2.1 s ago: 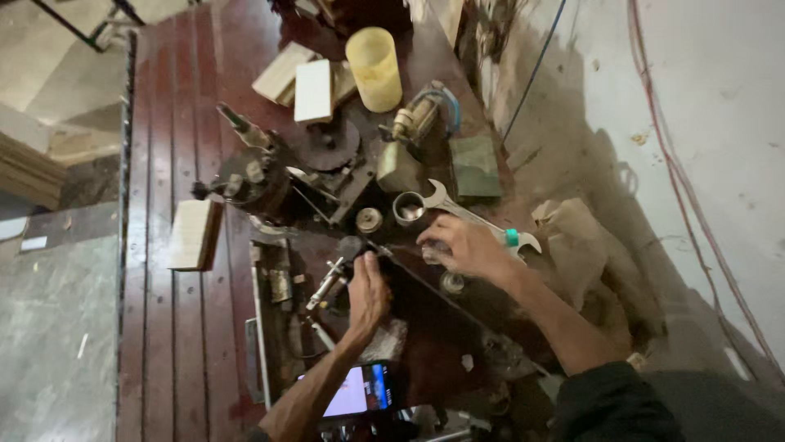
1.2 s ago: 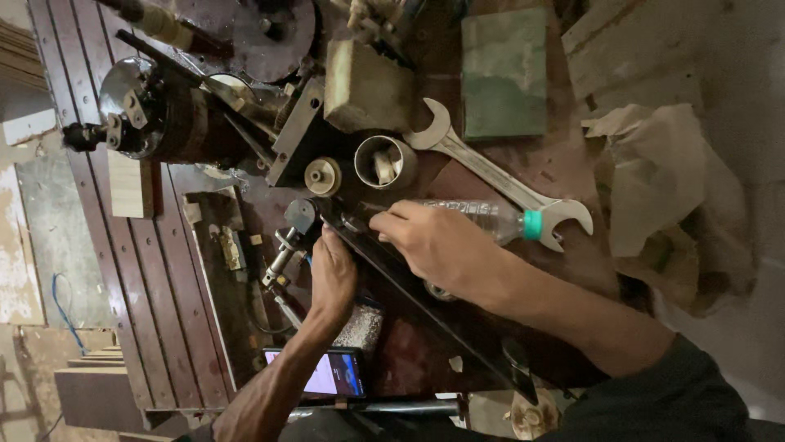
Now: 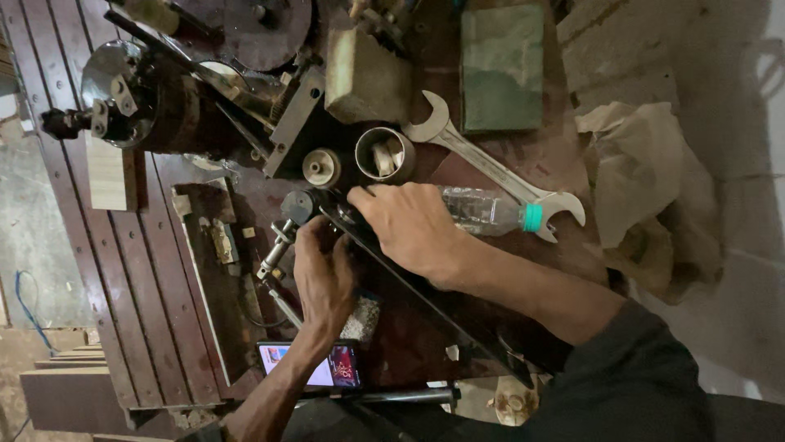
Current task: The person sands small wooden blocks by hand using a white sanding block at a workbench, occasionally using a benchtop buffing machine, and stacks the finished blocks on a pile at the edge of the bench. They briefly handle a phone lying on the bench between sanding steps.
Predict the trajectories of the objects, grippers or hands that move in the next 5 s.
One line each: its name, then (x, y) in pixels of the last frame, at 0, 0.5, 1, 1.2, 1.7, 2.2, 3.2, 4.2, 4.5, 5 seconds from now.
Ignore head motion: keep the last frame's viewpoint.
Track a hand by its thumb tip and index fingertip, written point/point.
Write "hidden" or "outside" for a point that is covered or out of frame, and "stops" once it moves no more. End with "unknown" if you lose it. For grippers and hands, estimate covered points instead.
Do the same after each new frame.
left hand: (343, 238)/(328, 218) (361, 248)/(338, 232) (353, 276)/(345, 276) (343, 262)/(336, 261) (338, 263)/(329, 240) (326, 260)/(309, 234) (337, 282)/(327, 282) outside outside outside
right hand: (369, 219)/(363, 205) (387, 234)/(379, 219) (386, 263)/(376, 253) (373, 244)/(361, 234) (363, 241)/(354, 227) (347, 239)/(334, 225) (337, 289)/(329, 267) outside outside (19, 363)/(33, 355)

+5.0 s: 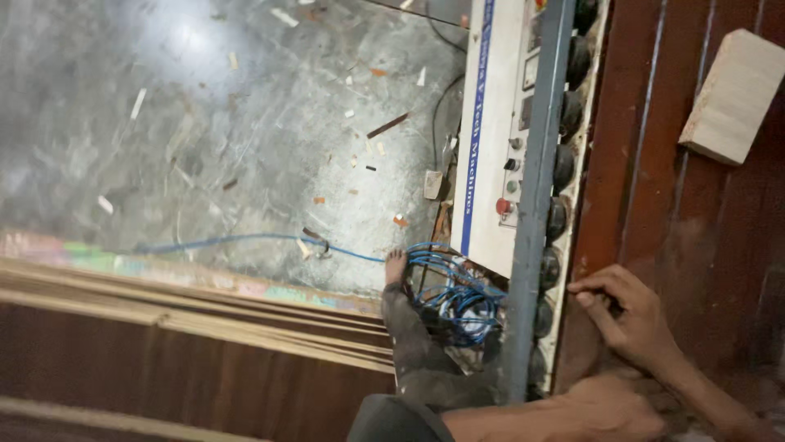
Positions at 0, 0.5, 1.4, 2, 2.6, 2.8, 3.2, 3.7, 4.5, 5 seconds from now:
pale wooden block: (734, 97) (734, 97) (734, 97) (623, 156) (629, 139) (629, 140) (639, 136) (682, 129) stops
left hand: (681, 437)/(689, 424) (556, 392)/(575, 387) (542, 71)/(562, 45) (612, 115)/(655, 110) (621, 106)/(646, 99) (618, 106)/(642, 97) (631, 107)/(654, 95) (623, 110)/(643, 102) (608, 117)/(627, 108) (624, 115)/(645, 107)
right hand: (577, 295)/(574, 287) (521, 265)/(516, 266) unknown

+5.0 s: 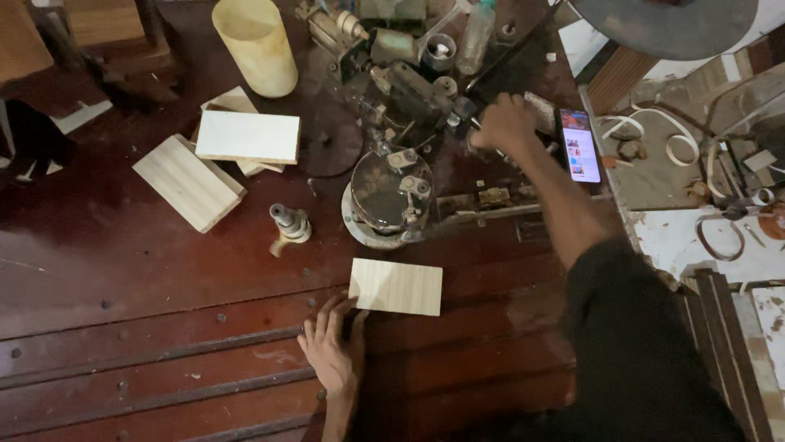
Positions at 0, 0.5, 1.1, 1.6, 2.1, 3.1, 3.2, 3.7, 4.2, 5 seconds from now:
pale wooden block: (396, 287) (396, 287) (421, 268) (374, 257) (374, 308) (383, 276) (397, 275) (429, 271) (370, 250) (324, 284)
left hand: (363, 305)/(352, 288) (364, 298)/(353, 284) (384, 289)/(378, 278) (304, 241)/(292, 220) (287, 302)/(285, 284) (344, 324)/(324, 296) (362, 304)/(353, 277) (395, 298)/(387, 282) (296, 256)/(276, 244) (324, 313)/(293, 272)
right hand: (468, 140)/(487, 122) (473, 119)/(485, 120) (410, 292)/(403, 259) (355, 282)/(354, 253) (364, 342)/(355, 317) (364, 306)/(356, 272) (378, 304)/(369, 272) (416, 295)/(409, 268) (356, 281)/(351, 253) (365, 298)/(340, 304)

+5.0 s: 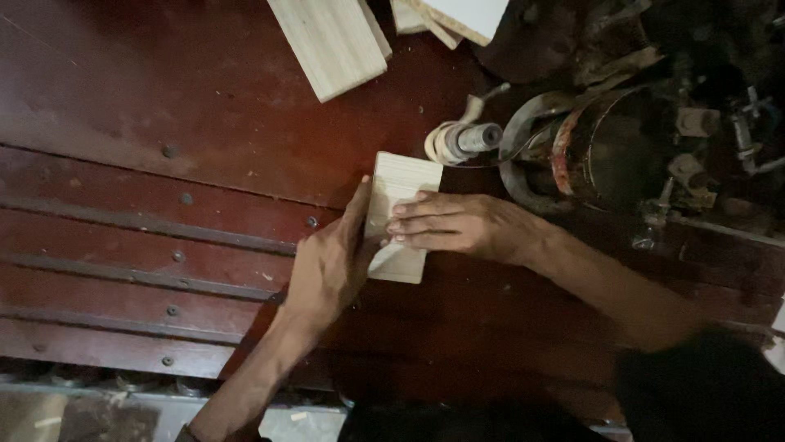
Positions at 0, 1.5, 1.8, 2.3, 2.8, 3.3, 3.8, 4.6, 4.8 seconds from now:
pale wooden block: (402, 216) (334, 139) (441, 234) (497, 272) (502, 257) (471, 261) (451, 259) (578, 340) (557, 430)
left hand: (381, 238)/(361, 179) (356, 203)/(369, 103) (464, 265)/(418, 196) (530, 310)/(466, 252) (428, 258)/(459, 220) outside (625, 359)/(639, 255) (536, 380)/(542, 335) outside/(542, 392)
right hand: (432, 240)/(404, 237) (472, 329)/(471, 285) (459, 336)/(476, 281) (484, 318)/(508, 292) (480, 263)/(487, 236) (502, 287)/(515, 261) (480, 274)/(492, 259) (555, 362)/(558, 317) (547, 429)/(512, 371)

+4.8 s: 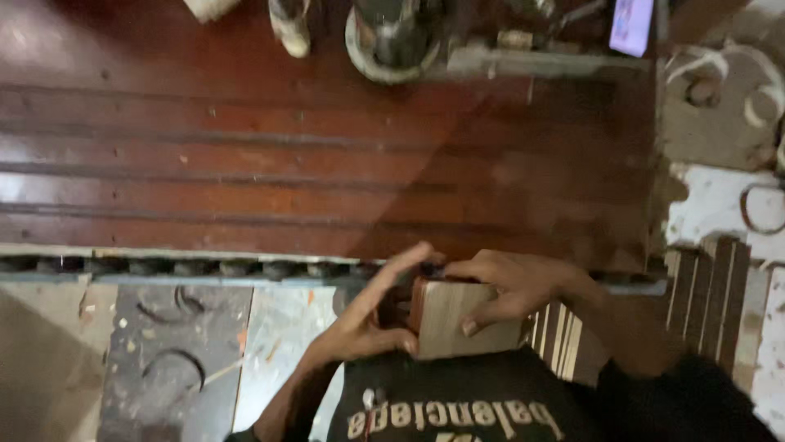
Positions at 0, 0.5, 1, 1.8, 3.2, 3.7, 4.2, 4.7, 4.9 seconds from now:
pale wooden block: (466, 317) (447, 272) (425, 225) (450, 225) (516, 211) (397, 208) (383, 212) (403, 214) (409, 215)
left hand: (429, 330)/(431, 270) (419, 265)/(424, 261) (427, 225)/(425, 215) (433, 224)/(434, 214) (502, 226)/(507, 170) (367, 227)/(311, 117) (536, 239)/(548, 145) (494, 197)/(484, 124) (394, 174)/(408, 124)
right hand: (467, 326)/(439, 287) (469, 275)/(446, 259) (423, 210)/(427, 136) (463, 193)/(474, 137) (484, 225)/(518, 165) (426, 223)/(434, 206) (461, 231)/(473, 194) (439, 229)/(448, 210) (414, 230)/(417, 206)

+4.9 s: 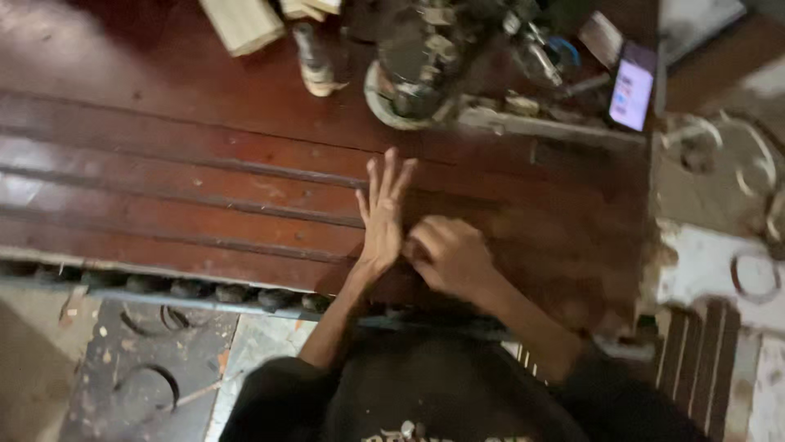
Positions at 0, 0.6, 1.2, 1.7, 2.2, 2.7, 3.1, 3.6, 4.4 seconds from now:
pale wooden block: (411, 252) (460, 264) (431, 243) (281, 129) outside outside outside outside hidden
pale wooden block: (242, 23) (242, 23) (242, 23) (242, 23) (242, 23) (242, 23) outside (293, 188) (362, 198)
left hand: (401, 212)/(418, 166) (430, 212)/(420, 170) (541, 271)/(534, 194) (207, 184)/(180, 164) (149, 140)/(95, 128) (155, 153)/(121, 145) (266, 11)/outside (234, 142)/(235, 138) (318, 220)/(306, 207)
right hand: (414, 266)/(419, 244) (472, 263)/(498, 211) (461, 278)/(463, 235) (291, 134)/(322, 107) outside (229, 187)/(215, 162) (421, 234)/(432, 232) (300, 248)/(312, 187) (384, 233)/(403, 192)

